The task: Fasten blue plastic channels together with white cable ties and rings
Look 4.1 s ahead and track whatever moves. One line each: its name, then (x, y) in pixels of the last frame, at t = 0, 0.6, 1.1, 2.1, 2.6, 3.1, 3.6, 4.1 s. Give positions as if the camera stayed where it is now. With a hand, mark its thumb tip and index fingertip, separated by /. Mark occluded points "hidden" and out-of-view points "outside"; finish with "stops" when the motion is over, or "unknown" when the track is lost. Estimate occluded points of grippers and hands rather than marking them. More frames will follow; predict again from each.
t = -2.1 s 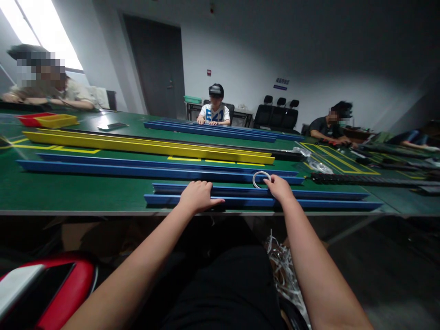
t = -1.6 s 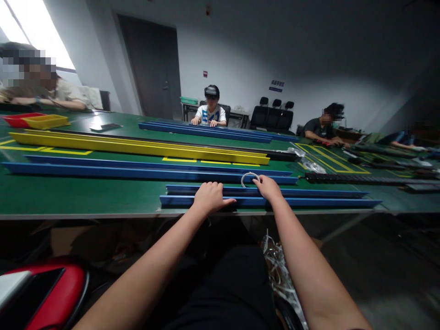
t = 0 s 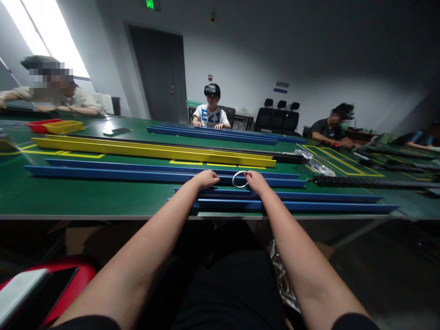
white tape ring: (241, 180) (242, 180) (246, 179) (246, 180) (246, 181) (244, 181) (235, 177) (228, 186)
left hand: (219, 180)/(213, 185) (219, 181)/(211, 183) (218, 180)/(212, 183) (216, 181)/(214, 185) (217, 180)/(214, 184) (219, 177)/(215, 181) (221, 179)/(223, 179) (225, 186)/(225, 181)
right hand: (245, 173)/(245, 178) (246, 174)/(245, 178) (247, 173)/(245, 177) (248, 174)/(248, 182) (248, 175)/(247, 181) (248, 175)/(247, 180) (238, 180)/(242, 183) (229, 190)/(234, 191)

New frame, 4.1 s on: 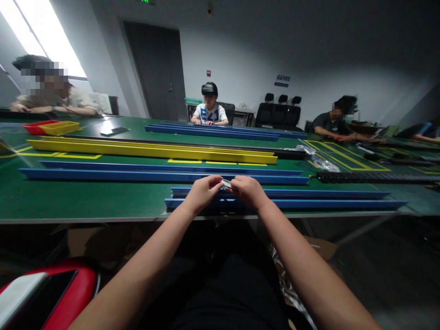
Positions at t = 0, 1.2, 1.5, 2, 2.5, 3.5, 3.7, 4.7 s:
blue plastic channel: (280, 200) (280, 200) (278, 199) (279, 200) (285, 199) (294, 200) stops
white tape ring: (227, 184) (196, 195) hidden hidden hidden hidden hidden hidden
left hand: (223, 184)/(224, 180) (174, 195)/(171, 196) (173, 195)/(171, 197) (175, 194)/(172, 197) (182, 193)/(180, 196) (195, 195)/(193, 198) (195, 195)/(194, 198) (195, 194)/(193, 192)
right hand: (228, 188)/(233, 189) (193, 207)/(195, 199) (192, 211)/(200, 201) (194, 212)/(199, 202) (203, 210)/(204, 200) (220, 210)/(218, 199) stops

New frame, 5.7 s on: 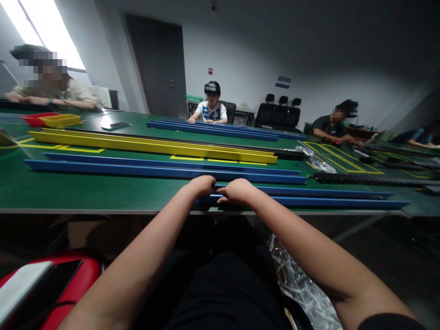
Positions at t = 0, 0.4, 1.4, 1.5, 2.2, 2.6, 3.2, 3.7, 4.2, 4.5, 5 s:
blue plastic channel: (294, 198) (293, 197) (291, 197) (291, 197) (289, 196) (291, 197) (293, 198) (275, 198) stops
white tape ring: hidden (230, 188) (253, 190) (253, 190) (259, 191) (262, 191) (263, 192) (235, 191) (256, 192) stops
left hand: (215, 192)/(213, 190) (213, 191)/(215, 187) (220, 192)/(221, 189) (222, 193)/(222, 189) (223, 191)/(223, 186) (224, 192)/(223, 189) (234, 191)/(232, 190) (211, 192)/(210, 189) stops
right hand: (219, 203)/(219, 193) (229, 189)/(229, 179) (236, 189)/(233, 187) (236, 189)/(233, 187) (245, 189)/(243, 187) (244, 189)/(243, 187) (245, 188)/(244, 188) (230, 193)/(235, 187) (238, 189)/(236, 189) stops

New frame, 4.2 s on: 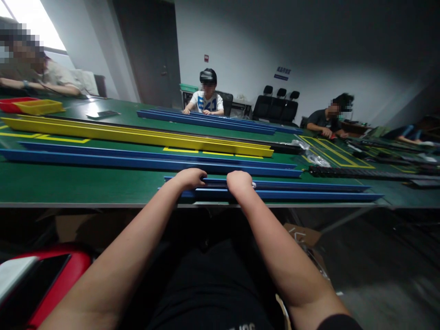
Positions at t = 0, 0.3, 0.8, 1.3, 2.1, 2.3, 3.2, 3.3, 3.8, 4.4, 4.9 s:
blue plastic channel: (269, 191) (269, 191) (269, 191) (269, 191) (267, 191) (267, 191) (266, 191) (265, 191) (248, 192) stops
white tape ring: (251, 185) (252, 185) (252, 186) (250, 185) (256, 184) (257, 183) (238, 184) (241, 184) (249, 185) (258, 186) (258, 187)
left hand: (206, 185)/(205, 180) (207, 185)/(205, 180) (206, 185)/(206, 180) (209, 186)/(208, 181) (216, 185)/(215, 180) (215, 186)/(215, 180) (225, 186)/(224, 183) (226, 186)/(224, 183) (206, 186)/(204, 183) (212, 187)/(215, 180) (222, 186)/(226, 181)
right hand: (233, 182)/(231, 182) (233, 182)/(231, 182) (233, 182)/(232, 182) (232, 182)/(231, 181) (236, 185)/(236, 181) (238, 183)/(236, 181) (238, 186)/(238, 182) (239, 185)/(242, 181) (239, 186)/(239, 183) stops

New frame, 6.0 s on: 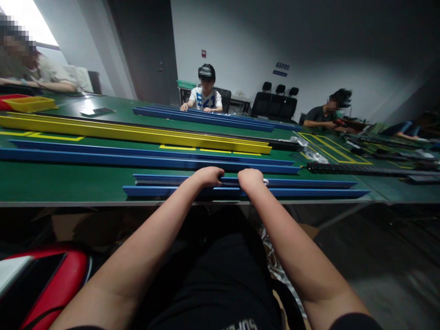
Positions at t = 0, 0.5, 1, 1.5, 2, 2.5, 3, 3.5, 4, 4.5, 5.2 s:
blue plastic channel: (243, 189) (243, 189) (241, 189) (224, 189) stops
white tape ring: (263, 182) (263, 183) (264, 183) (250, 183) (237, 183) (236, 182) (248, 184) (259, 185) stops
left hand: (220, 184)/(223, 178) (229, 186)/(230, 182) (228, 184)/(228, 183) (206, 184)/(207, 182) (206, 184)/(208, 181) (207, 185)/(210, 181) (206, 184)/(209, 181) (208, 185)/(209, 182) (218, 185)/(217, 182) stops
right hand: (244, 180)/(242, 179) (241, 180)/(242, 178) (245, 181)/(244, 180) (226, 182)/(225, 181) (233, 184)/(239, 180) (231, 183)/(242, 184) (234, 184)/(239, 181) stops

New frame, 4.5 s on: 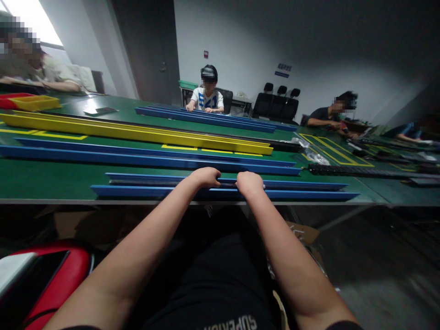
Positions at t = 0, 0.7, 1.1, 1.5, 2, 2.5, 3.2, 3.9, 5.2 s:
blue plastic channel: (224, 189) (224, 189) (224, 188) (224, 188) (224, 188) (225, 188) (225, 189) (224, 189) (201, 190)
white tape ring: (261, 186) (261, 186) (261, 186) (261, 186) (253, 185) (246, 184) (257, 184) (268, 185) (231, 182)
left hand: (219, 185)/(218, 182) (220, 185)/(219, 181) (219, 185)/(218, 181) (219, 185)/(219, 180) (219, 185)/(218, 182) (219, 185)/(217, 183) (219, 185)/(218, 182) (223, 185)/(222, 181) (206, 187)/(207, 185)
right hand: (237, 183)/(240, 182) (237, 184)/(240, 182) (237, 184)/(240, 182) (236, 184)/(240, 182) (236, 184)/(241, 181) (243, 186)/(247, 179) (245, 186)/(249, 180) (246, 184)/(247, 181) (229, 183)/(233, 177)

